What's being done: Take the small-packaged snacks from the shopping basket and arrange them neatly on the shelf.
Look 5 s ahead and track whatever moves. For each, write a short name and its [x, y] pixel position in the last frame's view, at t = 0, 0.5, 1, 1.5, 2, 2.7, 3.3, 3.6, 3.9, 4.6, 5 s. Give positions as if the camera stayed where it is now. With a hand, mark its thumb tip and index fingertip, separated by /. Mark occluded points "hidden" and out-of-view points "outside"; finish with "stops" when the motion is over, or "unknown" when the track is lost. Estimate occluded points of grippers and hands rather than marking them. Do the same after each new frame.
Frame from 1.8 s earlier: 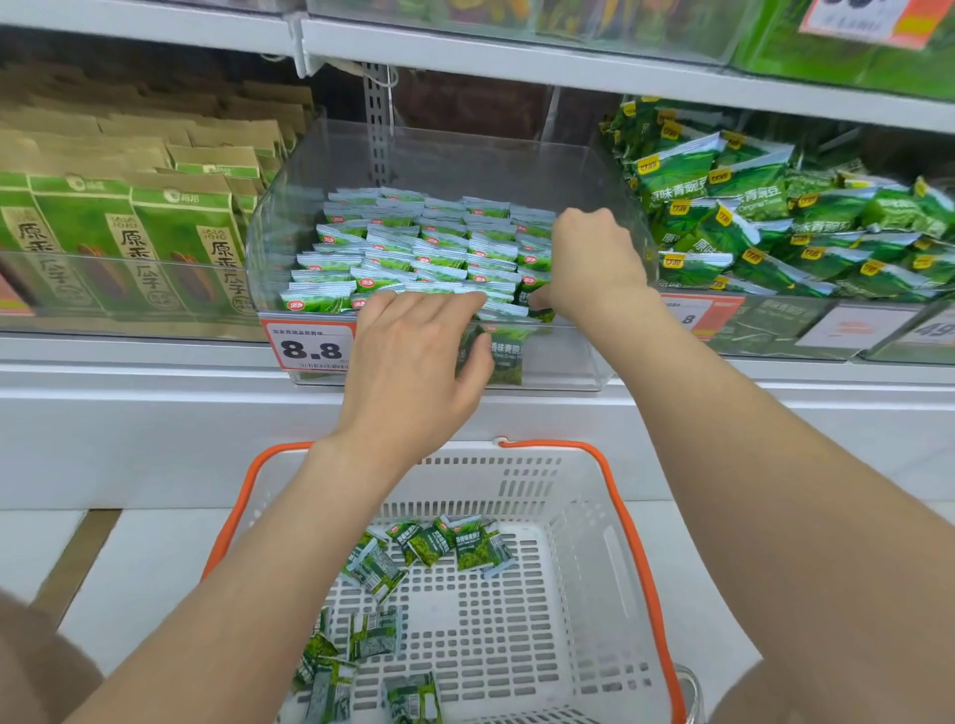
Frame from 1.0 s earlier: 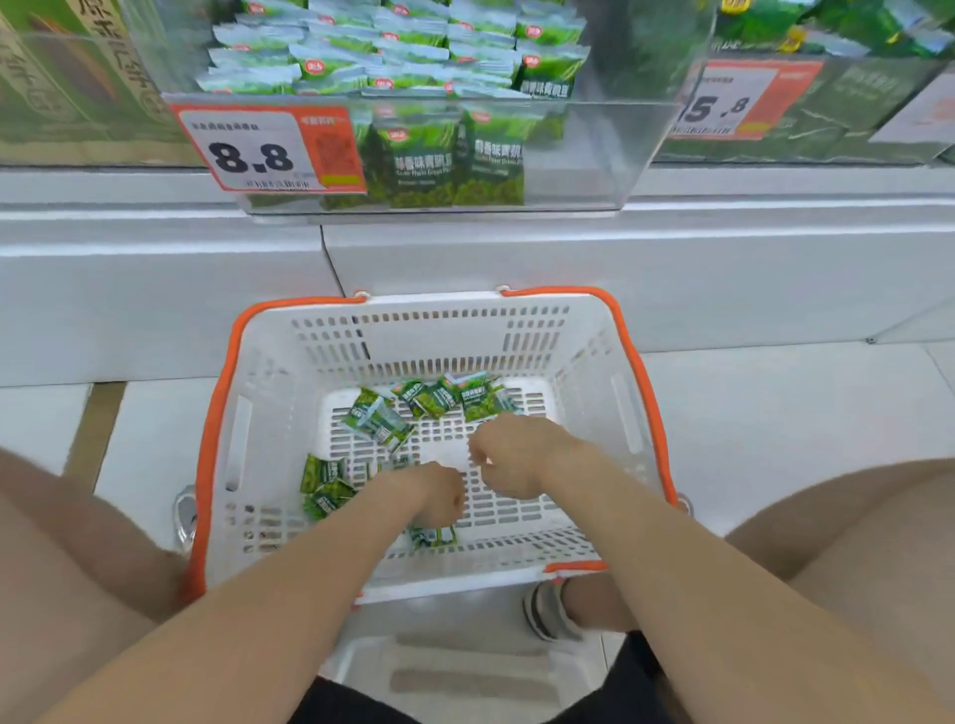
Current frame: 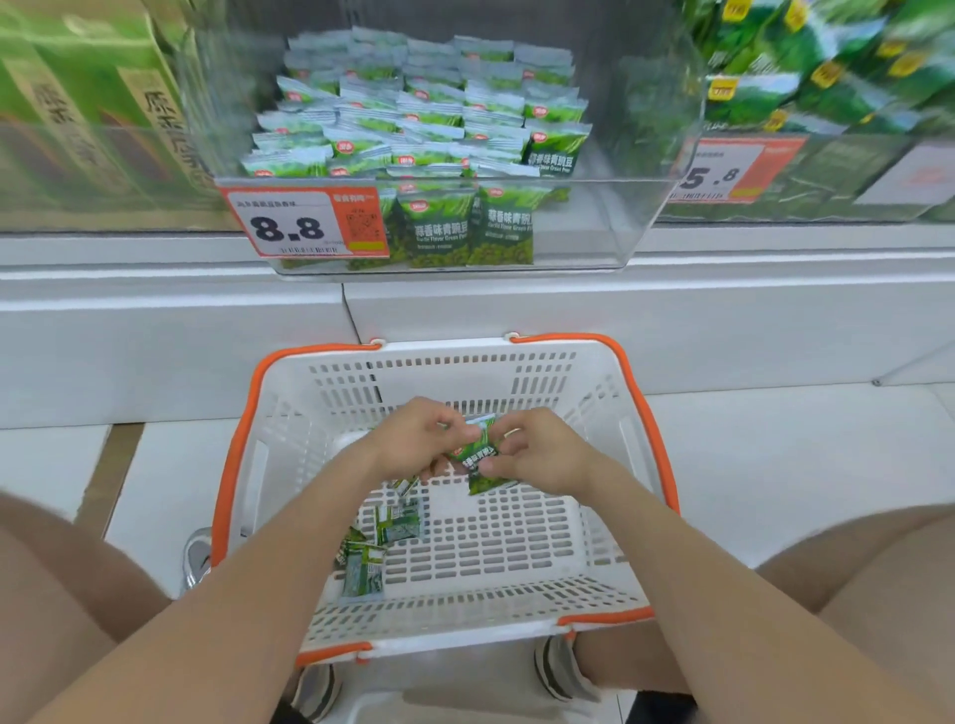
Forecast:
small green pea snack packet: [479, 454] [496, 374] [580, 80] [549, 145] [557, 151] [557, 151] [557, 151] [557, 151] [557, 151] hidden hidden
small green pea snack packet: [351, 546] [351, 546] [351, 546] [351, 546] [351, 546] [409, 457] [449, 396] [450, 386] [465, 353] [543, 151] [560, 164]
left hand: [479, 431]/[457, 453] [487, 333]/[461, 373] [469, 207]/[477, 177] [462, 196]/[479, 174] [479, 307]/[457, 309] [326, 514]/[346, 513] [414, 402]/[416, 398] [451, 436]/[454, 404] [461, 389]/[459, 379] [470, 246]/[487, 171] [462, 240]/[482, 157]
right hand: [482, 470]/[490, 457] [495, 391]/[498, 380] [585, 96]/[588, 65] [575, 155]/[592, 85] [477, 233]/[483, 231] [467, 518]/[471, 529] [442, 423]/[450, 412] [469, 379]/[461, 371] [449, 359]/[453, 340] [586, 146]/[569, 119] [574, 153]/[588, 92]

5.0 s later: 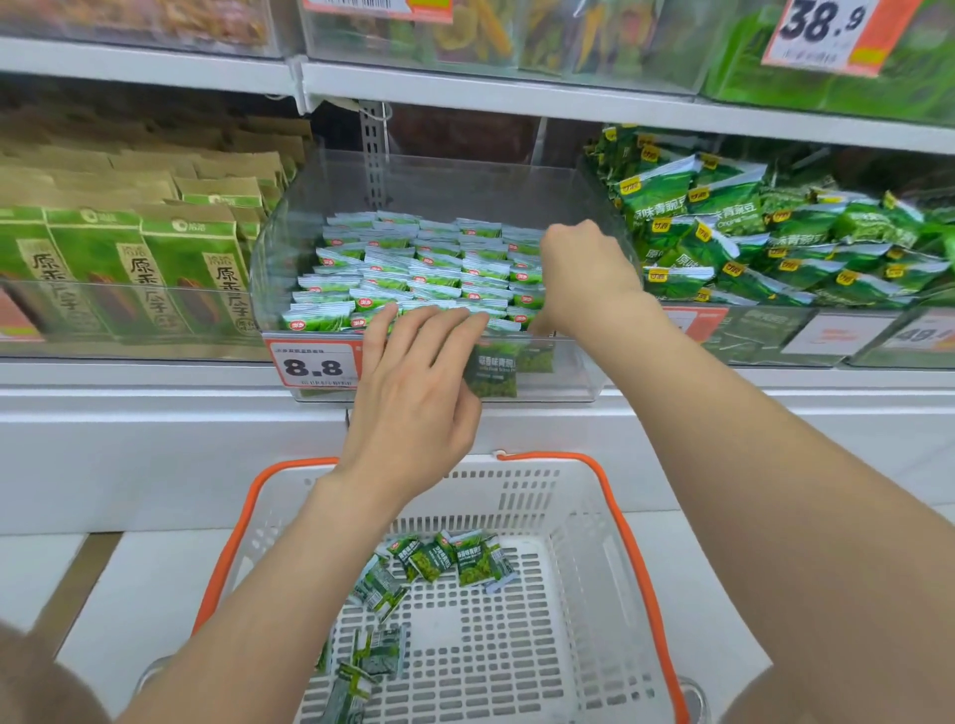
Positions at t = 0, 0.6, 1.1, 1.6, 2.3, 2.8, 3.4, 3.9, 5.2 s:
small green pea snack packet: [379, 649] [379, 649] [388, 660] [435, 600] [464, 484] [569, 283] [540, 351] stops
small green pea snack packet: [349, 694] [349, 694] [349, 694] [349, 694] [349, 694] [349, 694] [349, 694] [349, 694] [437, 570]
left hand: [456, 382]/[474, 319] [402, 589]/[391, 604] [345, 662]/[403, 646] [433, 600]/[430, 604] [440, 464]/[444, 483] [463, 375]/[476, 361] [452, 380]/[477, 332] [444, 502]/[435, 498] [453, 553]/[452, 573]
right hand: [548, 312]/[557, 272] [443, 573]/[444, 569] [471, 617]/[474, 626] [450, 625]/[437, 581] [464, 500]/[472, 482] [567, 293]/[582, 256] [551, 328]/[554, 289] [440, 475]/[446, 459] [439, 584]/[438, 556]

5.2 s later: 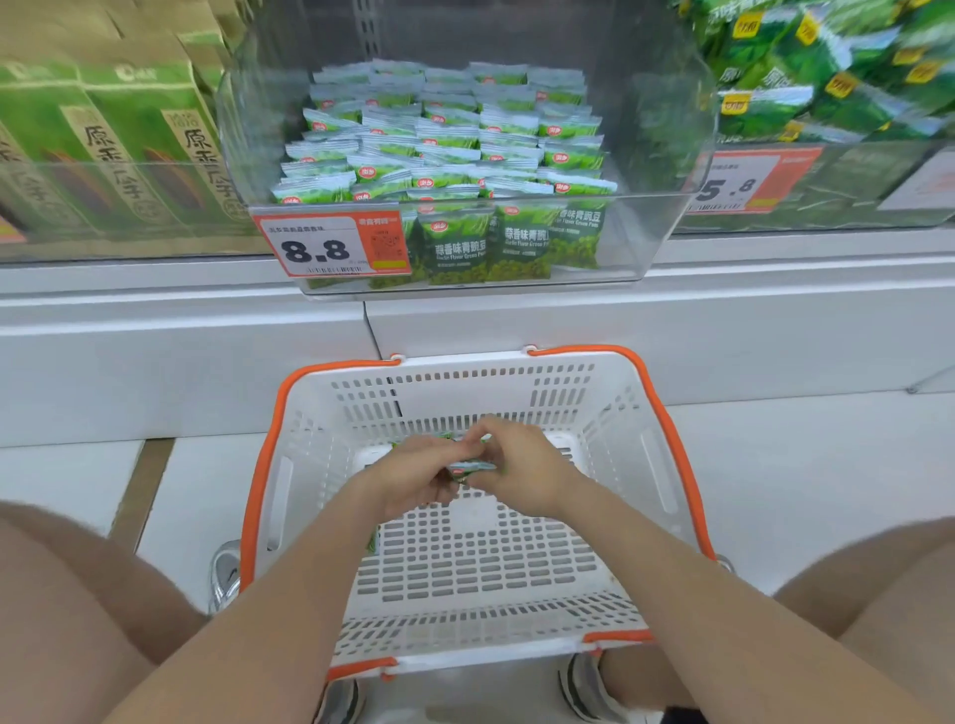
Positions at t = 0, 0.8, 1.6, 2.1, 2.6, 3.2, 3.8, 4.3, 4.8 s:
small green pea snack packet: [472, 463] [519, 278] [592, 223] [590, 231] stops
small green pea snack packet: [372, 543] [372, 543] hidden hidden hidden [447, 467] [484, 392] [622, 2] hidden
left hand: [487, 447]/[486, 465] [508, 315]/[490, 318] [503, 272]/[509, 187] [454, 365]/[454, 357] [355, 536]/[366, 513] [441, 501]/[449, 489] [474, 446]/[455, 424] [554, 101]/[542, 134] [532, 77]/[528, 80]
right hand: [474, 476]/[471, 450] [505, 285]/[521, 288] [578, 218]/[586, 193] [474, 340]/[471, 333] [483, 503]/[479, 508] [450, 488]/[452, 451] [470, 395]/[476, 383] [598, 25]/[635, 15] [610, 46]/[602, 7]

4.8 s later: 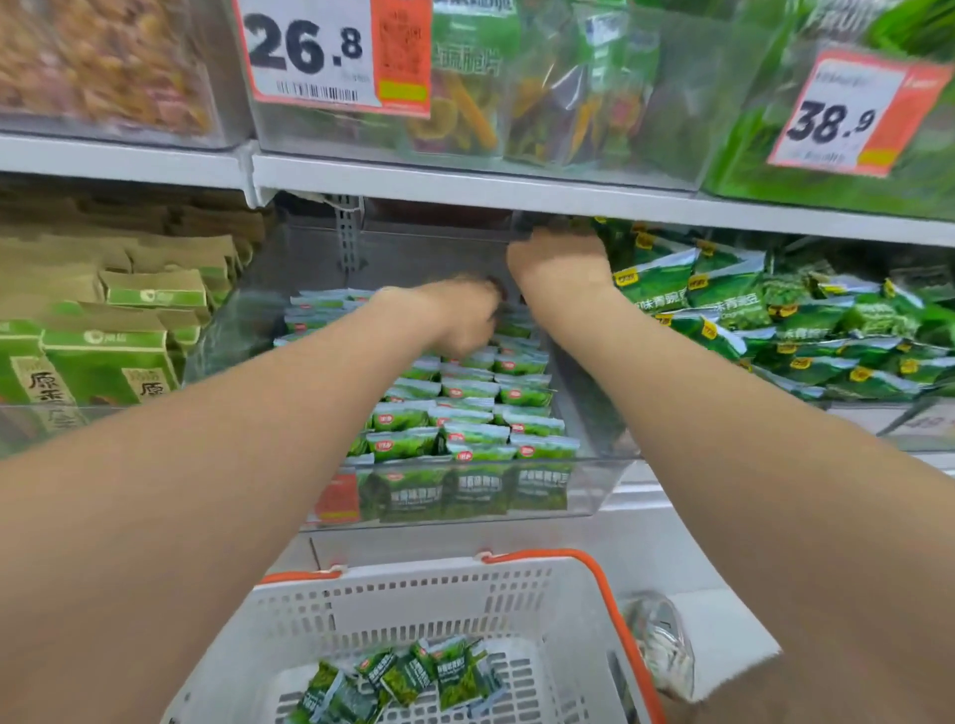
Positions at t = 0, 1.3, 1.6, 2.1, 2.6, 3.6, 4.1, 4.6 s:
small green pea snack packet: [352, 700] [352, 700] [352, 700] [352, 700] [355, 717] [449, 616] [476, 559] [543, 346]
left hand: [488, 319]/[485, 315] [471, 307]/[484, 308] [461, 299]/[464, 293] [433, 638]/[412, 648] [339, 716]/[331, 662] [419, 586]/[428, 602] [438, 530]/[423, 592] [472, 352]/[480, 362]
right hand: [554, 304]/[546, 275] [549, 310]/[530, 280] [519, 327]/[513, 321] [501, 659]/[501, 659] [491, 686]/[485, 688] [445, 648]/[450, 602] [465, 582]/[478, 586] [539, 356]/[546, 349]

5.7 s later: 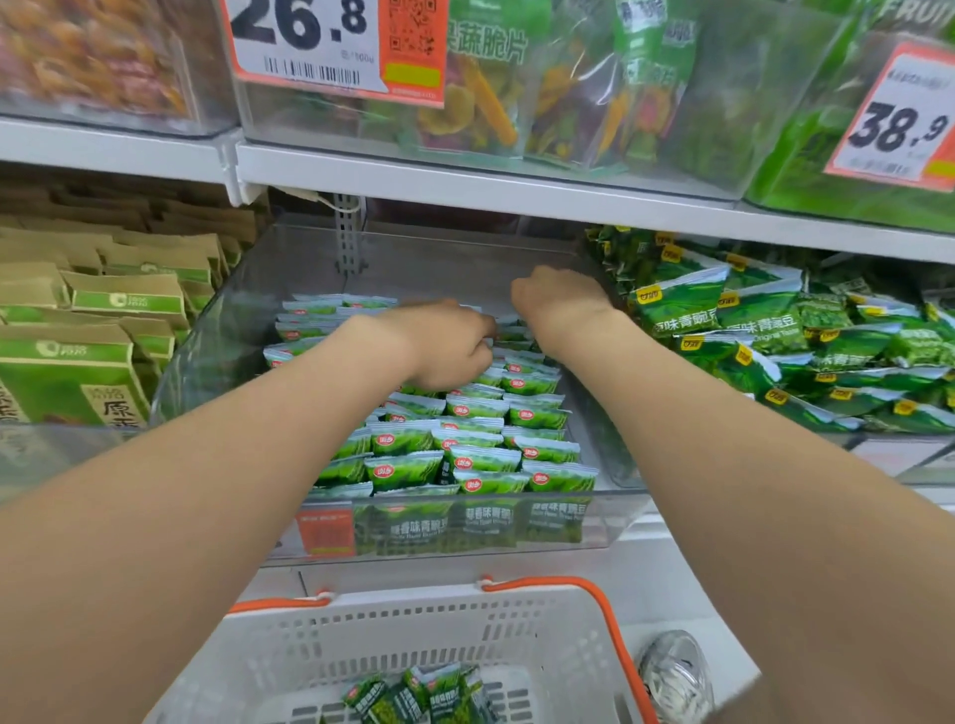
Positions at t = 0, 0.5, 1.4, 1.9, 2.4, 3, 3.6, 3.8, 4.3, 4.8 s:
small green pea snack packet: outside outside outside outside outside [402, 693] outside [525, 660] [542, 317] [540, 338]
left hand: [482, 339]/[475, 350] [473, 344]/[478, 319] outside outside outside [389, 663]/[390, 658] [454, 652]/[456, 670] [496, 578]/[500, 603] [476, 375]/[486, 377] [477, 349]/[526, 351]
right hand: [562, 317]/[532, 289] [551, 345]/[541, 323] [467, 701]/[475, 699] outside outside [433, 723]/[427, 697] outside outside/[525, 673] [588, 324]/[574, 310] [569, 298]/[544, 276]

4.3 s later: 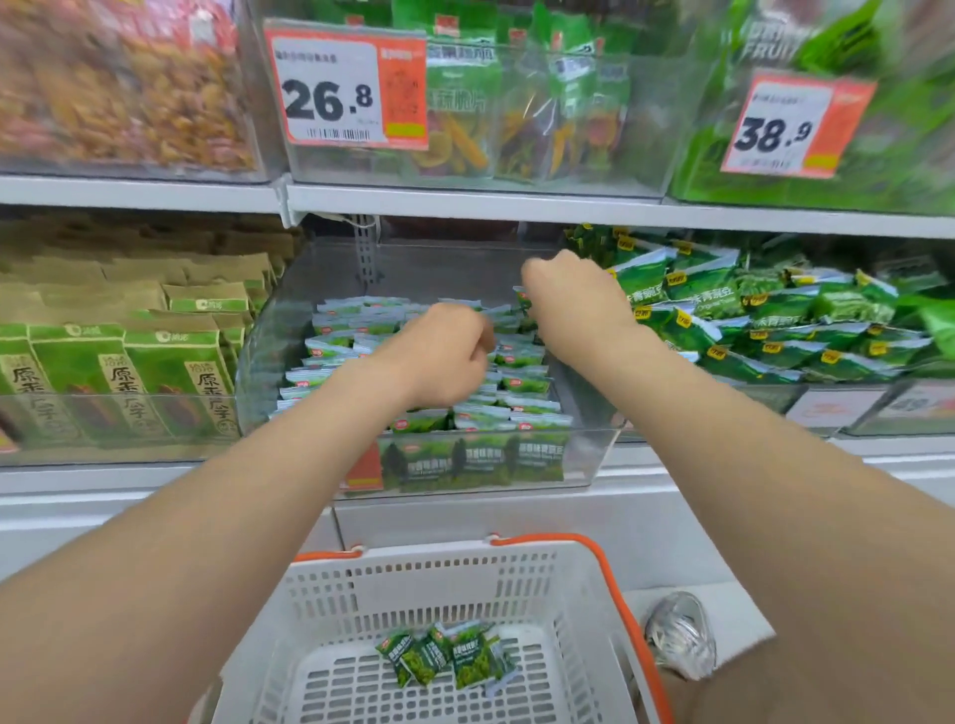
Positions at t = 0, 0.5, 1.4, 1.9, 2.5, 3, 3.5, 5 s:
small green pea snack packet: [525, 303] [530, 324] [532, 330] [533, 334] [533, 334] [533, 334] [533, 334] hidden
small green pea snack packet: [434, 648] [434, 648] [434, 648] [434, 648] [434, 648] [440, 647] [462, 629] [533, 306]
left hand: [471, 349]/[481, 353] [475, 334]/[518, 335] [472, 335]/[475, 355] [498, 358]/[501, 366] [412, 660]/[405, 673] [413, 690]/[446, 673] [470, 658]/[465, 638] [487, 338]/[503, 347]
right hand: [558, 304]/[545, 293] [548, 287]/[528, 271] [547, 320]/[526, 297] [482, 438]/[502, 429] [534, 668]/[525, 670] [516, 674]/[519, 689] [512, 634]/[517, 639] [565, 311]/[552, 300]

